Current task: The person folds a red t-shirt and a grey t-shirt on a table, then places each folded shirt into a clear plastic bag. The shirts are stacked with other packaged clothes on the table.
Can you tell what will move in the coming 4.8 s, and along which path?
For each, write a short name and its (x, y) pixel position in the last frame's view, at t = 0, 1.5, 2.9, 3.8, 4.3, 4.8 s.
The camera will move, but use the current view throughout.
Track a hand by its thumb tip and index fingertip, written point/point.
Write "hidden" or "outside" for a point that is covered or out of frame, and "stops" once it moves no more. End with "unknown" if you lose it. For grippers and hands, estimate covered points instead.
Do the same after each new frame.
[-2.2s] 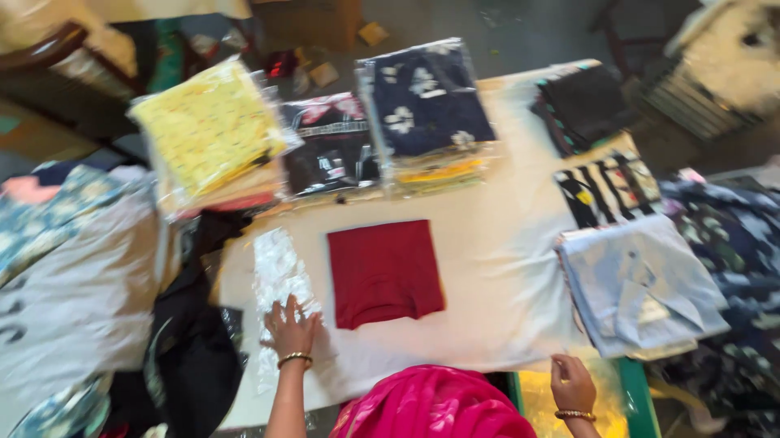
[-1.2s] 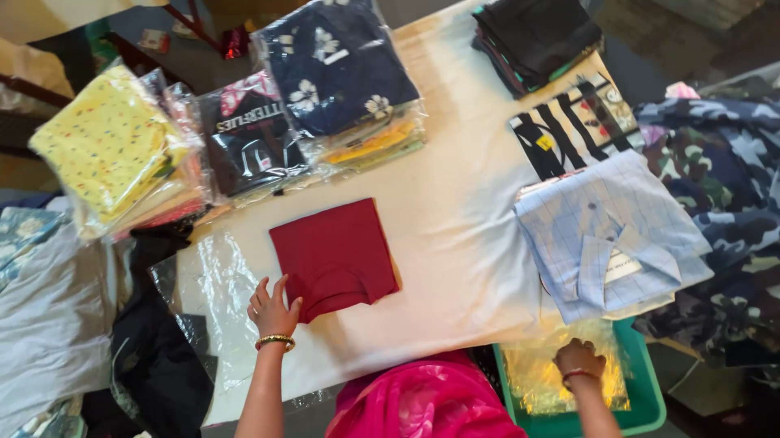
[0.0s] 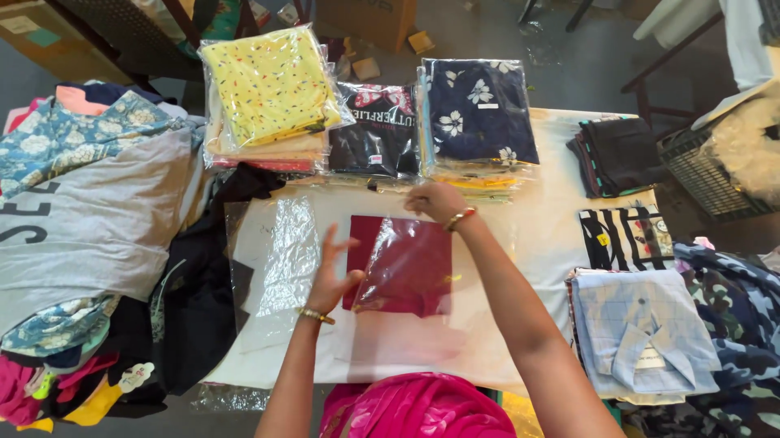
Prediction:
red t-shirt: (399, 265) (454, 272) (472, 267) (497, 252) (489, 260) (498, 253)
clear plastic bag: (408, 292) (369, 272) (380, 271) (387, 257) (378, 251) (362, 241)
left hand: (366, 273)/(332, 228) (326, 274)/(328, 251) (477, 316)/(478, 295) (411, 287)/(409, 280) (409, 291)/(409, 284) (398, 246)/(400, 249)
right hand: (409, 202)/(409, 201) (491, 274)/(497, 260) (473, 286)/(487, 265) (510, 274)/(514, 243) (505, 285)/(509, 250) (514, 282)/(521, 247)

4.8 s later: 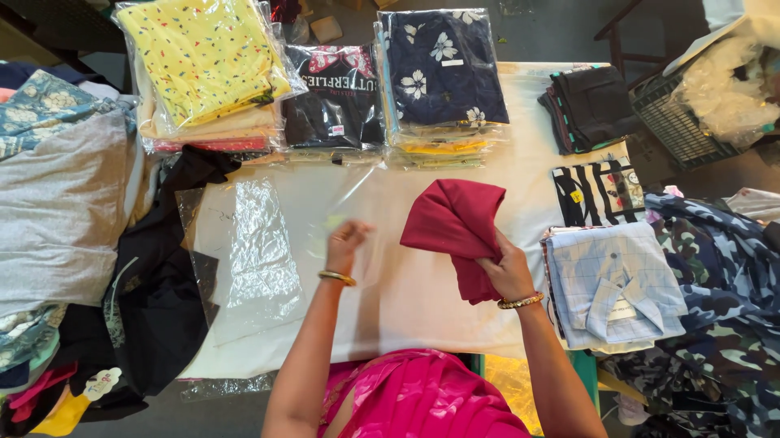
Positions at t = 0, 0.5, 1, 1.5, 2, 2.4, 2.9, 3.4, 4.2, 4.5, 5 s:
red t-shirt: (459, 229) (445, 222) (450, 213) (465, 220) (393, 265) (392, 271) (390, 268) (388, 269) (430, 234) (444, 240) (459, 259)
clear plastic bag: (319, 225) (201, 291) (343, 220) (329, 238) (346, 252) (354, 257) (350, 256) (359, 269) (335, 234) (340, 230) (343, 242)
left hand: (359, 227)/(361, 230) (250, 255)/(248, 258) (329, 238)/(330, 234) (338, 272)/(338, 275) (391, 302)/(406, 307) (312, 215)/(295, 195) (328, 207)/(312, 207) (364, 251)/(347, 234) (389, 292)/(382, 271) (385, 283)/(377, 271) (376, 278)/(370, 278)
right hand: (477, 257)/(482, 221) (465, 248)/(470, 212) (464, 242)/(470, 206) (479, 245)/(489, 207) (421, 283)/(411, 259) (419, 288)/(411, 269) (419, 285)/(411, 264) (418, 287)/(411, 265) (449, 254)/(447, 226) (466, 261)/(466, 230) (482, 280)/(483, 248)

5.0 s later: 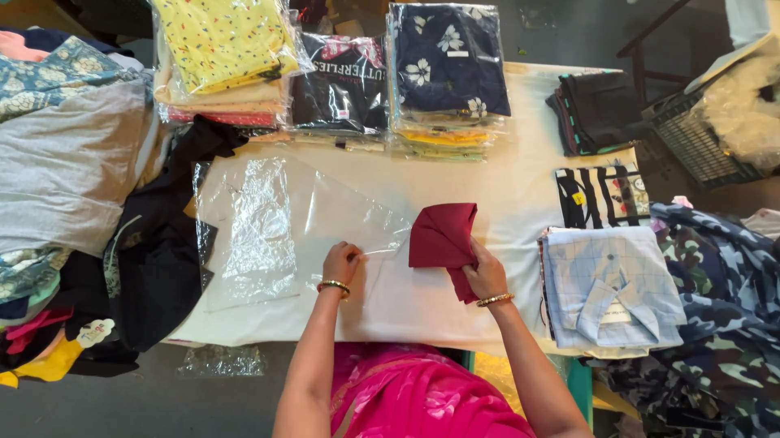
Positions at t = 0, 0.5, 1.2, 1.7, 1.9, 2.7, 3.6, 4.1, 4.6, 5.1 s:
red t-shirt: (445, 242) (445, 242) (435, 242) (389, 262) (384, 270) (379, 255) (390, 265) (390, 265) (384, 262) (383, 266)
clear plastic bag: (335, 219) (339, 219) (322, 233) (331, 232) (336, 223) (354, 217) (346, 210) stops
left hand: (364, 258)/(359, 257) (370, 261)/(361, 257) (364, 261)/(363, 259) (360, 255)/(366, 235) (356, 258)/(372, 227) (399, 308)/(408, 298) (366, 281)/(352, 280) (365, 289)/(347, 260) (385, 296)/(371, 269) (394, 284)/(390, 258)
right hand: (466, 265)/(469, 233) (464, 266)/(470, 235) (456, 267)/(461, 235) (421, 284)/(406, 257) (416, 285)/(401, 265) (398, 261)/(403, 237) (426, 243)/(429, 228) (397, 259)/(395, 241) (418, 243)/(435, 233) (417, 247)/(413, 236)

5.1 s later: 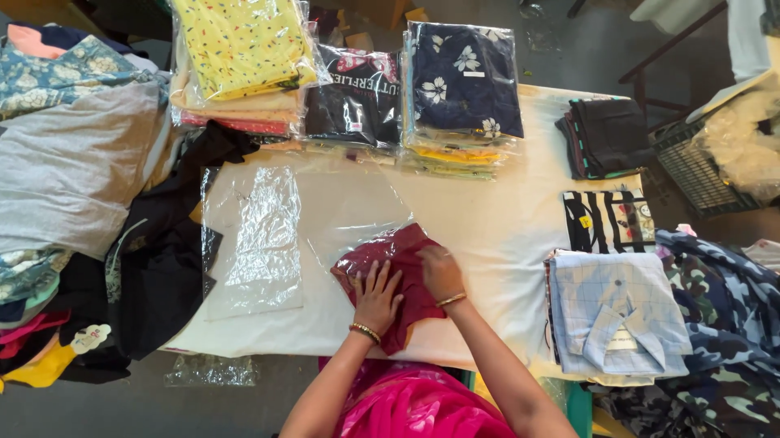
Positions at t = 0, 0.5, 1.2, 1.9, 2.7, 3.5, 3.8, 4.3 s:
red t-shirt: (392, 280) (398, 284) (395, 280) (387, 259) (367, 241) (374, 241) (383, 252) (393, 256)
clear plastic bag: (356, 219) (356, 219) (356, 219) (370, 231) (365, 233) (380, 243) (385, 251) (387, 251)
left hand: (402, 298)/(400, 272) (402, 306)/(396, 270) (382, 320)/(355, 315) (409, 282)/(403, 280) (395, 270)/(407, 245) (418, 297)/(430, 273) (409, 340)/(415, 333) (412, 334)/(396, 306)
right hand: (427, 261)/(424, 251) (400, 268)/(406, 239) (435, 277)/(448, 259) (409, 305)/(406, 269) (398, 271)/(398, 258) (402, 270)/(406, 261) (406, 298)/(414, 260) (417, 295)/(426, 281)

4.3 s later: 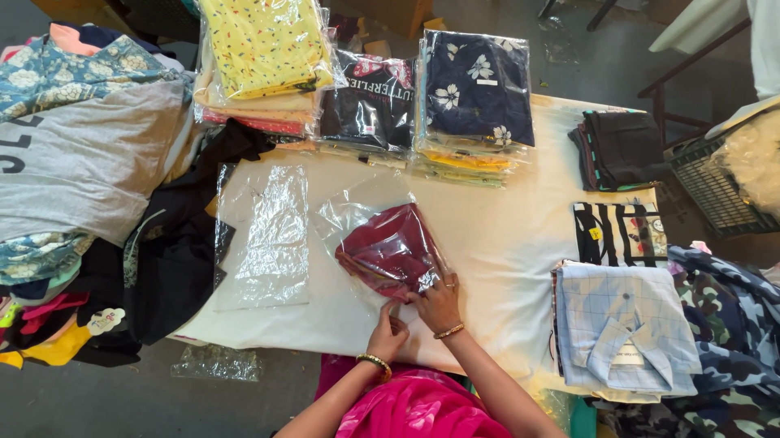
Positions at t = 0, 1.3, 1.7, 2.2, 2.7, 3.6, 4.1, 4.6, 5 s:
red t-shirt: (389, 252) (391, 258) (390, 256) (390, 257) (383, 256) (382, 253) (383, 250) (377, 234) (372, 222)
left hand: (405, 332)/(392, 303) (396, 350)/(404, 335) (391, 350)/(400, 336) (395, 352)/(395, 331) (414, 326)/(418, 309) (396, 293)/(378, 264) (391, 344)/(391, 315) stops
right hand: (411, 291)/(420, 278) (372, 279)/(360, 265) (364, 280)/(342, 256) (380, 281)/(369, 256) (402, 280)/(400, 252) (390, 274)/(392, 244) (360, 298)/(367, 257) (350, 276)/(358, 234) (341, 255)/(355, 216)

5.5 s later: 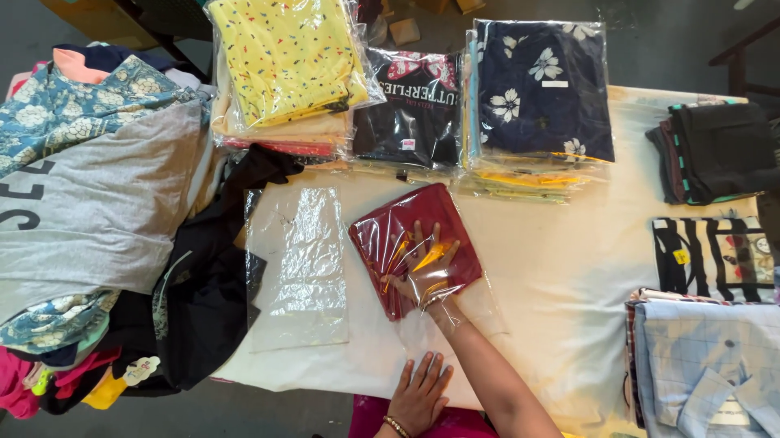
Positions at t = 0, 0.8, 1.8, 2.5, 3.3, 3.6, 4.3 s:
red t-shirt: (416, 249) (418, 250) (420, 250) (422, 276) stops
left hand: (445, 399)/(448, 366) (411, 333)/(402, 319) (377, 318)/(376, 318) (382, 327)/(368, 326) (388, 314)/(382, 319) (390, 316)/(373, 306) (389, 318)/(374, 303)
right hand: (383, 281)/(395, 236) (494, 326)/(488, 318) (491, 276)/(493, 262) (491, 301)/(499, 288) (487, 305)/(494, 302) (473, 291)/(485, 282) (470, 298)/(481, 302)

